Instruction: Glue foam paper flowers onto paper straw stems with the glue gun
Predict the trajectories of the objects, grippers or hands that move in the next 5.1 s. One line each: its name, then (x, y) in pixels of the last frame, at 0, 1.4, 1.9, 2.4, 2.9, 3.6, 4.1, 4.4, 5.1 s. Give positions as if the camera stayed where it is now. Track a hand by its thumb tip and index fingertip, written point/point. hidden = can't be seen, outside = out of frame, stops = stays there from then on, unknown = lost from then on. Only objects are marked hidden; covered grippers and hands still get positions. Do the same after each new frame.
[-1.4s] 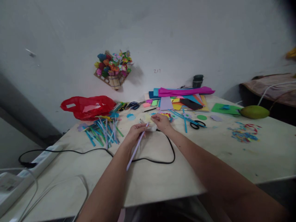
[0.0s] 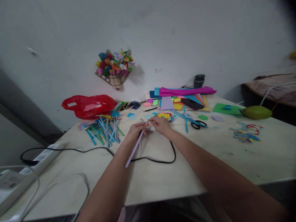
left hand: (147, 126)/(149, 124) (146, 125)/(148, 122) (147, 126)/(149, 123) (148, 126)/(149, 123) (146, 125)/(147, 123) (146, 124)/(146, 123) (146, 124)/(148, 124) (147, 126)/(148, 128) (147, 128)/(149, 131)
right hand: (151, 122)/(148, 121) (151, 120)/(147, 120) (151, 122)/(147, 121) (151, 122)/(147, 121) (152, 124)/(148, 114) (153, 122)/(148, 116) (151, 123)/(148, 118) (151, 123)/(149, 122) (155, 124)/(155, 125)

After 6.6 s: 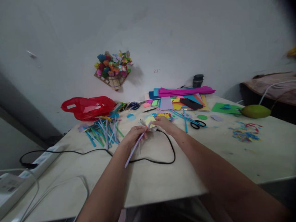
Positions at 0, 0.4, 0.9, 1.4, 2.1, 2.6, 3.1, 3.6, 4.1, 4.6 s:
pale yellow foam flower: (150, 120) (150, 121) (151, 121) (151, 121) (151, 122) (150, 123) (148, 121) (147, 117) stops
left hand: (148, 128)/(149, 131) (148, 129)/(150, 131) (149, 129)/(150, 131) (148, 129)/(150, 131) (149, 130)/(151, 132) (147, 127)/(150, 130) (144, 123)/(145, 126) stops
right hand: (152, 122)/(157, 124) (153, 123)/(159, 124) (152, 122)/(155, 125) (153, 123)/(154, 125) (154, 124)/(156, 125) (153, 122)/(154, 124) (155, 117)/(154, 120) (146, 126)/(147, 129) (163, 112)/(162, 114) (154, 113)/(153, 116)

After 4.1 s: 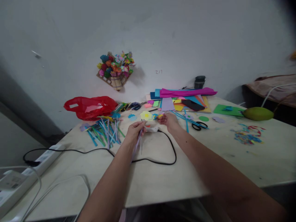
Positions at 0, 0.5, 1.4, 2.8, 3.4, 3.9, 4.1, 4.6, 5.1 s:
lilac paper straw: (138, 139) (139, 140) (139, 140) (130, 134) (127, 133) (130, 130) (133, 123) (97, 123) (94, 135)
pale yellow foam flower: (146, 115) (148, 117) (150, 118) (130, 111) (122, 111) (117, 109) (125, 102) (87, 113) (84, 126)
left hand: (146, 123)/(146, 124) (147, 124)/(147, 126) (148, 124)/(149, 126) (133, 119)/(133, 118) (126, 118)/(126, 119) (125, 117)/(127, 119) (133, 118)/(134, 121) (100, 125)/(104, 125) (103, 132)/(101, 131)
right hand: (165, 112)/(163, 115) (156, 114)/(155, 116) (156, 115)/(156, 119) (151, 121)/(153, 125) (149, 124)/(148, 127) (138, 141)/(135, 143) (139, 136)/(135, 137) (141, 135)/(138, 136) (142, 132)/(139, 134)

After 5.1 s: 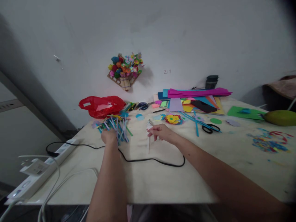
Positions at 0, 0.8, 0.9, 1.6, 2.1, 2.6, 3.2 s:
left hand: (113, 130)/(110, 129) (121, 120)/(120, 124) (127, 120)/(127, 123) (145, 121)/(145, 122) (150, 123)/(149, 123) (151, 125)/(151, 126) (151, 126)/(151, 126)
right hand: (150, 132)/(147, 133) (159, 117)/(163, 124) (166, 111)/(170, 119) (183, 116)/(181, 114) (175, 121)/(174, 117) (171, 124)/(173, 117) (176, 116)/(175, 116)

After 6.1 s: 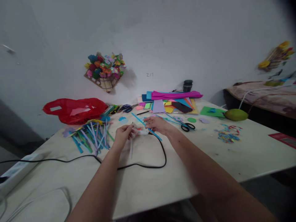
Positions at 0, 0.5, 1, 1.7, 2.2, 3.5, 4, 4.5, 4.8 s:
blue paper straw: (147, 126) (139, 137) (134, 153) (130, 160) (131, 161) (129, 153) (123, 148) stops
left hand: (133, 125)/(135, 128) (124, 122)/(129, 123) (133, 126)/(135, 128) (141, 133)/(142, 134) (142, 133)/(142, 135) (138, 128)/(139, 131) (128, 125)/(128, 126) (127, 125)/(128, 125) (126, 124)/(126, 124)
right hand: (146, 127)/(144, 121) (138, 138)/(134, 131) (141, 124)/(139, 129) (140, 129)/(141, 130) (140, 129)/(141, 130) (140, 123)/(139, 124) (144, 129)/(143, 125) (143, 137)/(139, 128) (145, 131)/(144, 126)

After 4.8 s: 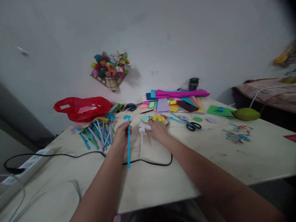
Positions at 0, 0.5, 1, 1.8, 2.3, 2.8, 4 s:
white hot glue gun: (145, 128) (156, 115) (157, 116) (156, 117) stops
left hand: (130, 122)/(131, 122) (135, 124)/(135, 124) (137, 125)/(137, 124) (139, 126)/(138, 125) stops
right hand: (150, 130)/(149, 124) (153, 121)/(154, 120) (154, 120)/(156, 123) (155, 117)/(155, 126) (154, 118)/(155, 127) (154, 118)/(155, 126) (153, 120)/(156, 127)

